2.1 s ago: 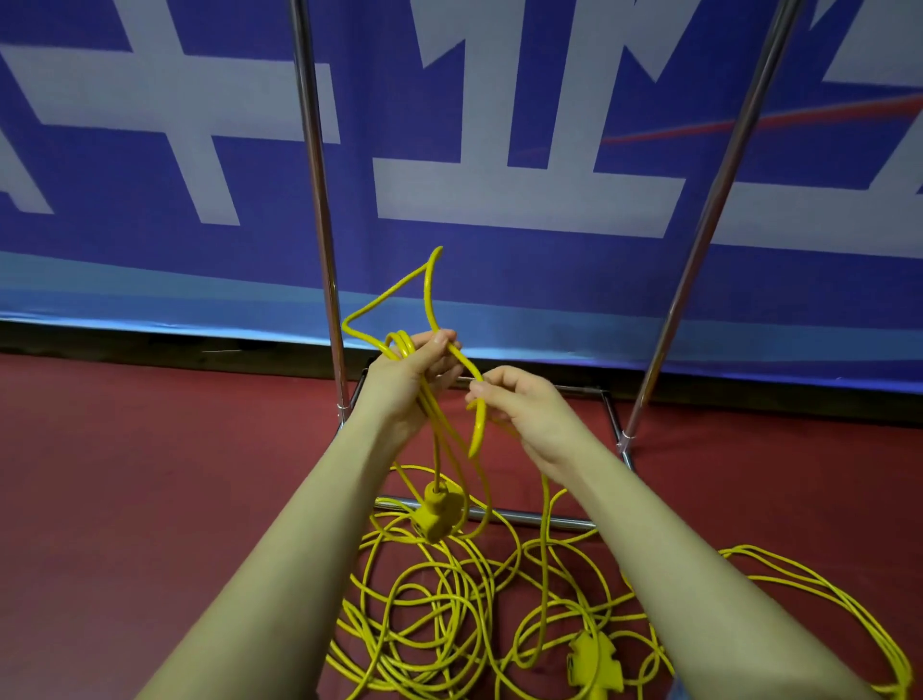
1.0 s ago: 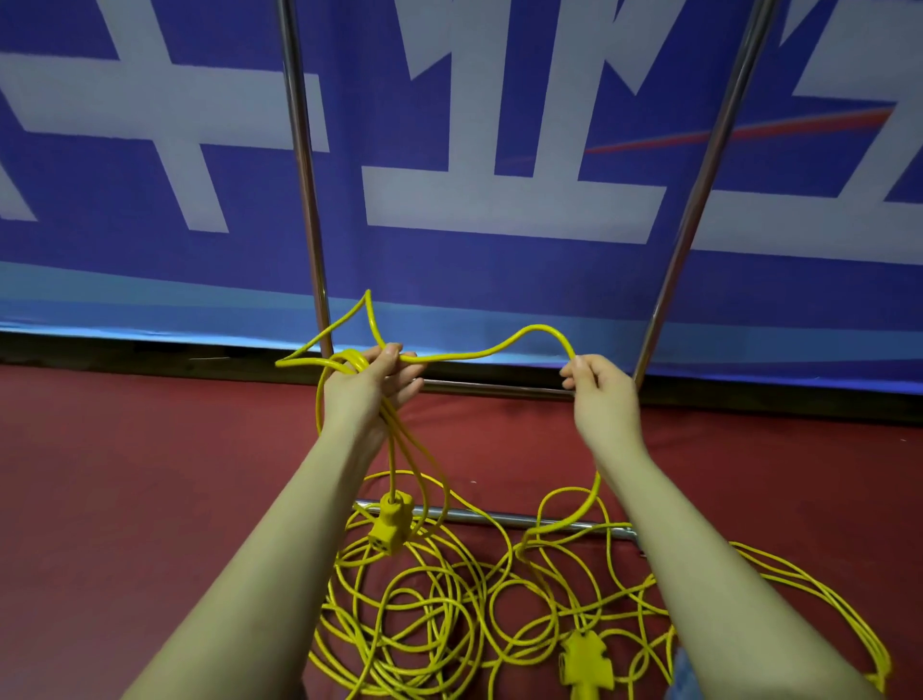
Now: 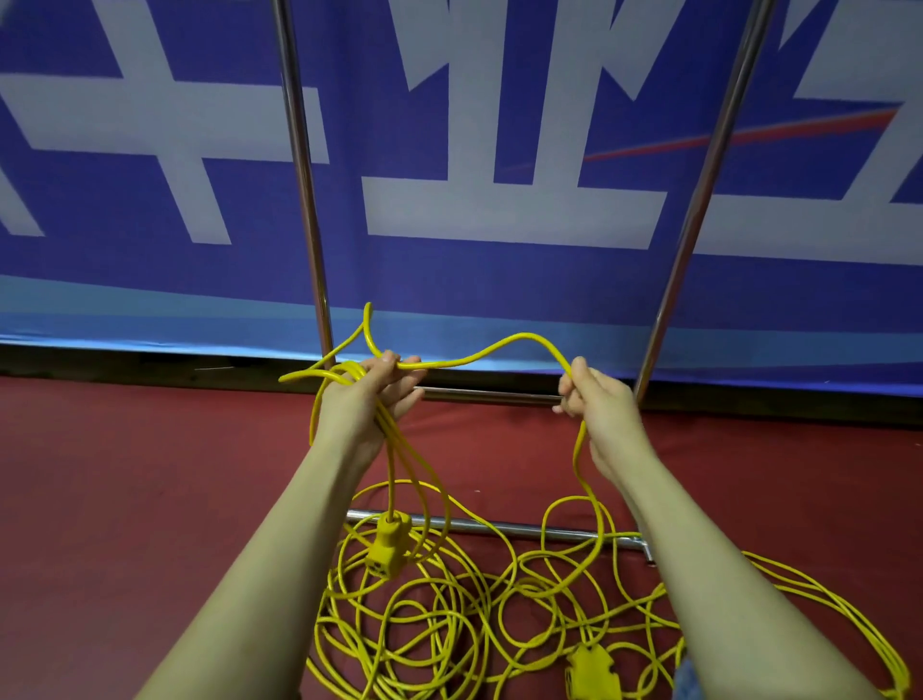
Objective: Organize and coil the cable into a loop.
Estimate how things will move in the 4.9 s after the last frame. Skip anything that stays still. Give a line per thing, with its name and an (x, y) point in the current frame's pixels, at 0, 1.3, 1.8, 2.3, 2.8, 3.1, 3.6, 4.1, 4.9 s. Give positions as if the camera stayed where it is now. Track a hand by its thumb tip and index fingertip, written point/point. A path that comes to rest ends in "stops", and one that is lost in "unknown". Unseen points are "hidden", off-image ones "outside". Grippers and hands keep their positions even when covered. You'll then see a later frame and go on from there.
yellow extension cable: (399, 447) (416, 449) (430, 475) (415, 464) (430, 493) (446, 478) (402, 463) (425, 478) (399, 472)
left hand: (393, 353)/(398, 360) (412, 360)/(437, 360) (465, 381)/(463, 411) (436, 368)/(469, 383) (476, 404)/(482, 442) (469, 378)/(473, 406) (429, 364)/(446, 390) (473, 397)/(472, 422) (460, 391)/(447, 421)
right hand: (575, 359)/(564, 400) (500, 426)/(516, 454) (528, 379)/(538, 389) (534, 411)/(534, 409) (494, 410)/(494, 418) (525, 403)/(529, 402) (526, 399)/(516, 412) (498, 394)/(494, 415) (510, 387)/(516, 403)

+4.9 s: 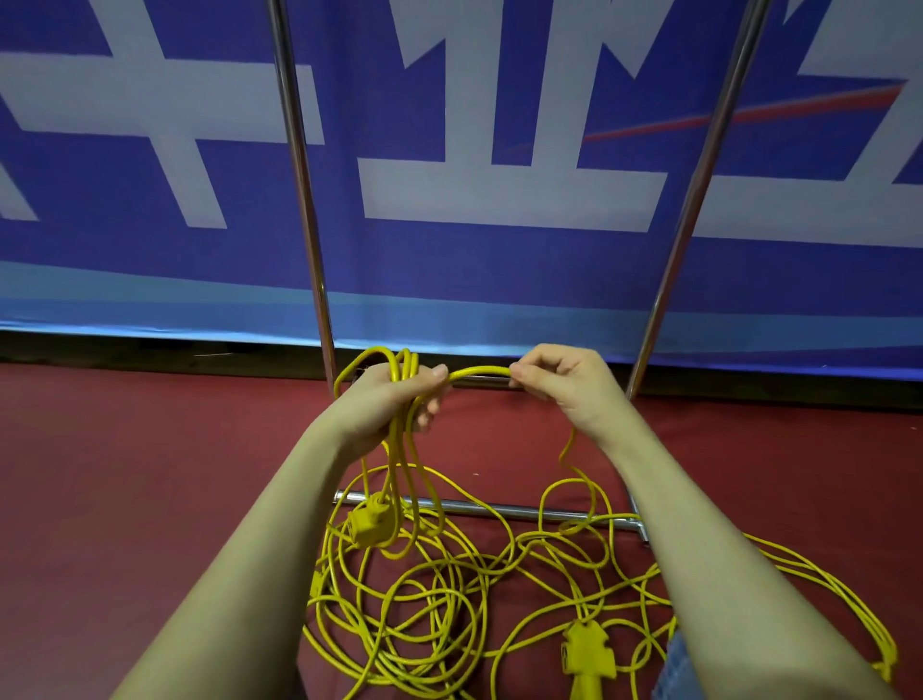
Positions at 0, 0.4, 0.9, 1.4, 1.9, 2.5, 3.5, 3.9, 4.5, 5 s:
yellow extension cable: (397, 450) (431, 471) (424, 448) (419, 463) (478, 470) (448, 423) (450, 455) (440, 440) (425, 443) (452, 469)
left hand: (457, 371)/(444, 400) (493, 400)/(477, 422) (447, 344)/(453, 373) (469, 379)/(478, 398) (513, 434)/(528, 425) (453, 348)/(462, 340) (495, 400)/(505, 393) (460, 354)/(467, 359) (438, 353)/(458, 359) (483, 384)/(506, 405)
right hand: (507, 367)/(512, 383) (492, 387)/(501, 400) (518, 396)/(526, 400) (531, 337)/(525, 353) (536, 293)/(527, 308) (476, 414)/(465, 417) (565, 294)/(551, 296) (491, 402)/(494, 409) (572, 328)/(558, 331) (558, 304)/(547, 313)

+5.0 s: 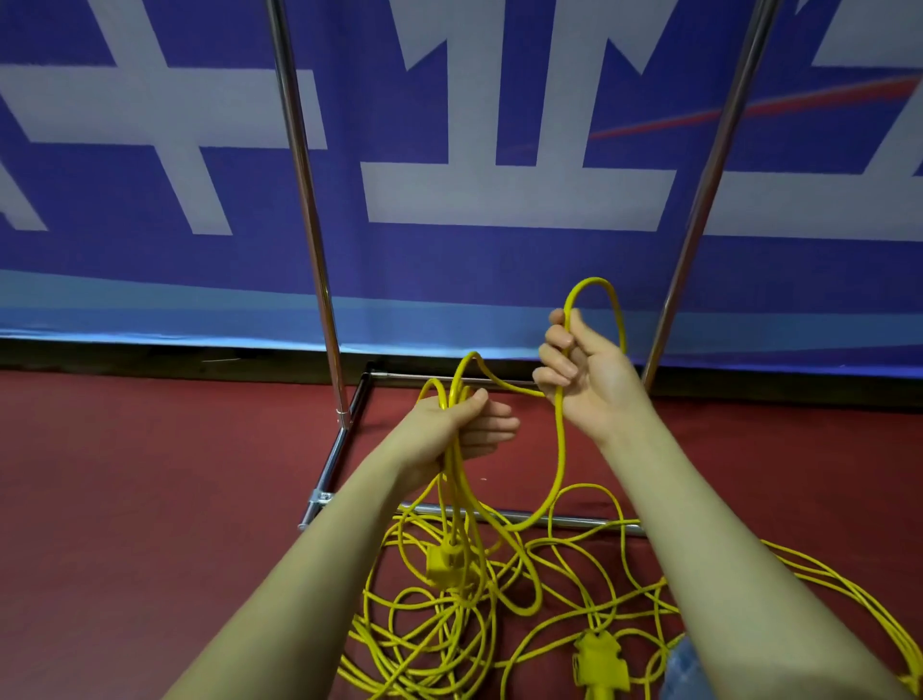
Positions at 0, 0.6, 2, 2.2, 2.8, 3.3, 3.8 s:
yellow extension cable: (457, 479) (471, 482) (455, 473) (464, 469) (445, 446) (410, 449) (411, 452)
left hand: (488, 391)/(512, 412) (517, 426)/(526, 419) (503, 416)/(518, 407) (508, 409)/(516, 403) (454, 348)/(463, 349) (387, 336)/(420, 348) (398, 340)/(430, 355)
right hand: (565, 308)/(553, 318) (565, 304)/(549, 298) (564, 317)/(554, 307) (562, 319)/(544, 314) (476, 399)/(489, 393) (585, 361)/(566, 368) (595, 348)/(592, 363)

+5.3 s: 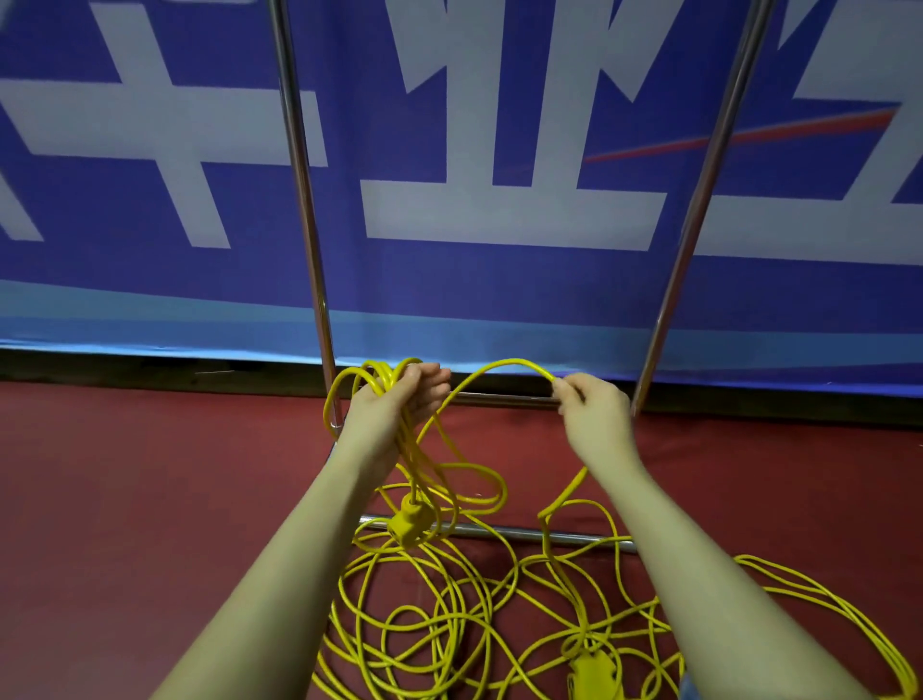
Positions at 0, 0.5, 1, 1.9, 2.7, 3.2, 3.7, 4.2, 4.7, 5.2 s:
yellow extension cable: (414, 459) (410, 460) (414, 451) (391, 484) (397, 480) (438, 506) (424, 492) (402, 486) (424, 477) (414, 484)
left hand: (418, 366)/(438, 368) (403, 359)/(432, 366) (390, 350)/(417, 348) (414, 379)/(426, 402) (422, 393)/(434, 374) (471, 421)/(485, 450) (461, 398)/(470, 428) (450, 396)/(446, 432) (434, 366)/(446, 397) (453, 394)/(470, 416)
right hand: (557, 381)/(554, 401) (543, 399)/(550, 404) (566, 387)/(569, 405) (576, 383)/(576, 392) (521, 445)/(543, 467) (491, 403)/(502, 421) (511, 416)/(517, 432) (507, 400)/(512, 411) (516, 418)/(521, 426) (542, 366)/(532, 374)

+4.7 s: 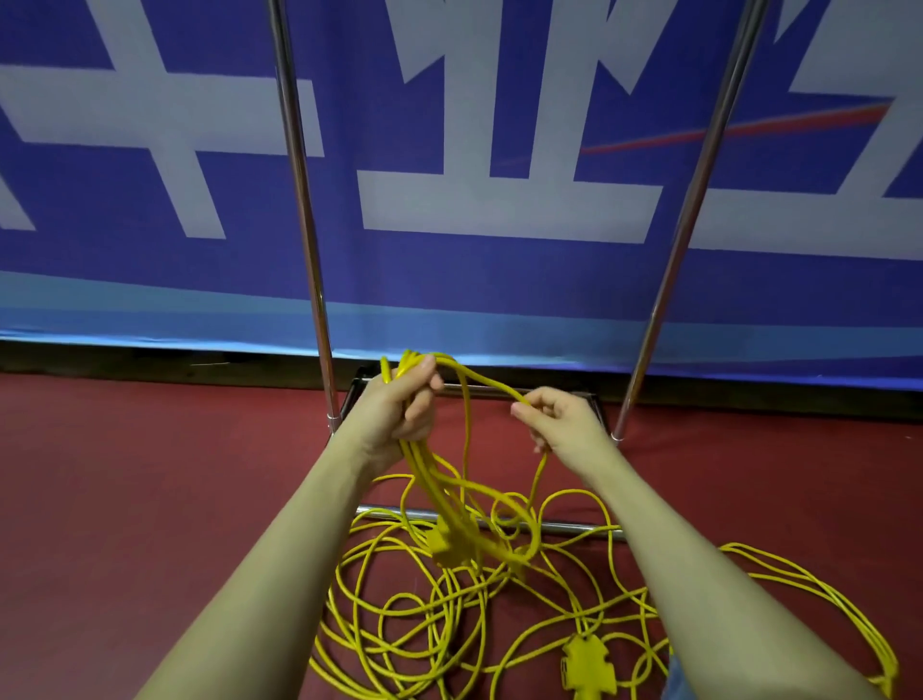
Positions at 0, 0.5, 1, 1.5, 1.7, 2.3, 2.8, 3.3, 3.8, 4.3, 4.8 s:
yellow extension cable: (421, 465) (411, 471) (471, 488) (458, 455) (453, 439) (434, 474) (440, 450) (415, 439) (424, 427) (404, 428) (428, 422)
left hand: (432, 355)/(443, 385) (450, 383)/(467, 404) (504, 431)/(526, 435) (483, 386)/(494, 378) (463, 366)/(474, 355) (479, 421)/(492, 420) (458, 379)/(466, 375) (431, 358)/(442, 361) (417, 342)/(414, 348) (403, 343)/(413, 351) (418, 334)/(434, 340)
right hand: (512, 407)/(517, 415) (538, 356)/(528, 364) (545, 316)/(535, 315) (545, 349)/(526, 358) (479, 422)/(473, 432) (538, 347)/(515, 348) (489, 403)/(480, 401) (512, 378)/(517, 379) (494, 372)/(495, 401) (566, 374)/(565, 379) (540, 388)/(539, 391)

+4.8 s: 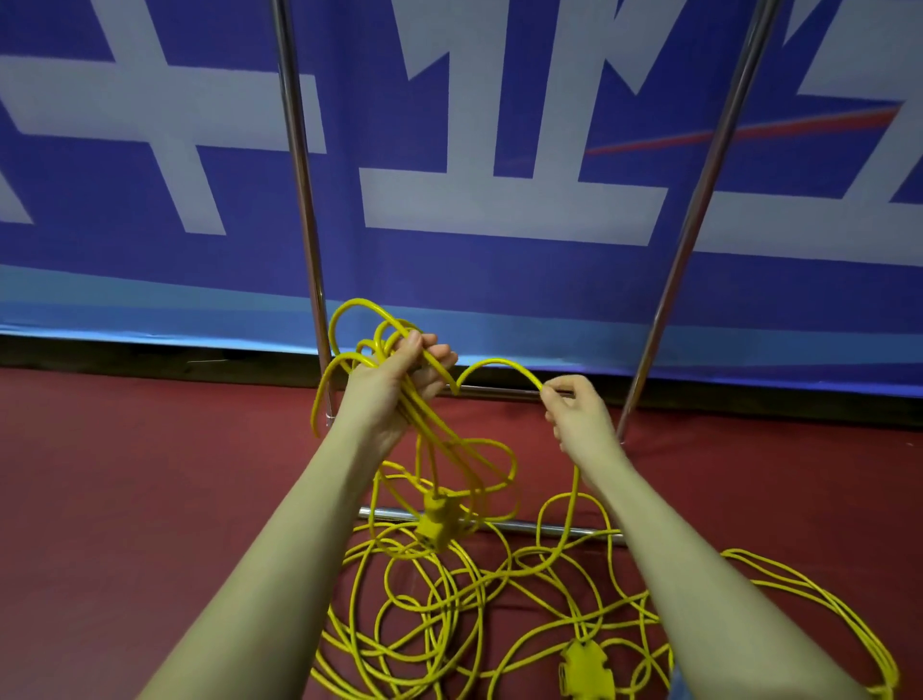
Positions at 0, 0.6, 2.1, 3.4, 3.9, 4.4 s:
yellow extension cable: (428, 424) (411, 447) (406, 473) (416, 439) (434, 439) (410, 454)
left hand: (419, 334)/(436, 341) (416, 354)/(438, 373) (444, 384)/(452, 415) (421, 355)/(447, 356) (433, 348)/(456, 342) (414, 347)/(447, 357)
right hand: (543, 390)/(542, 394) (582, 378)/(564, 392) (470, 411)/(476, 393) (530, 375)/(529, 403) (520, 393)/(530, 425) (549, 378)/(558, 388)

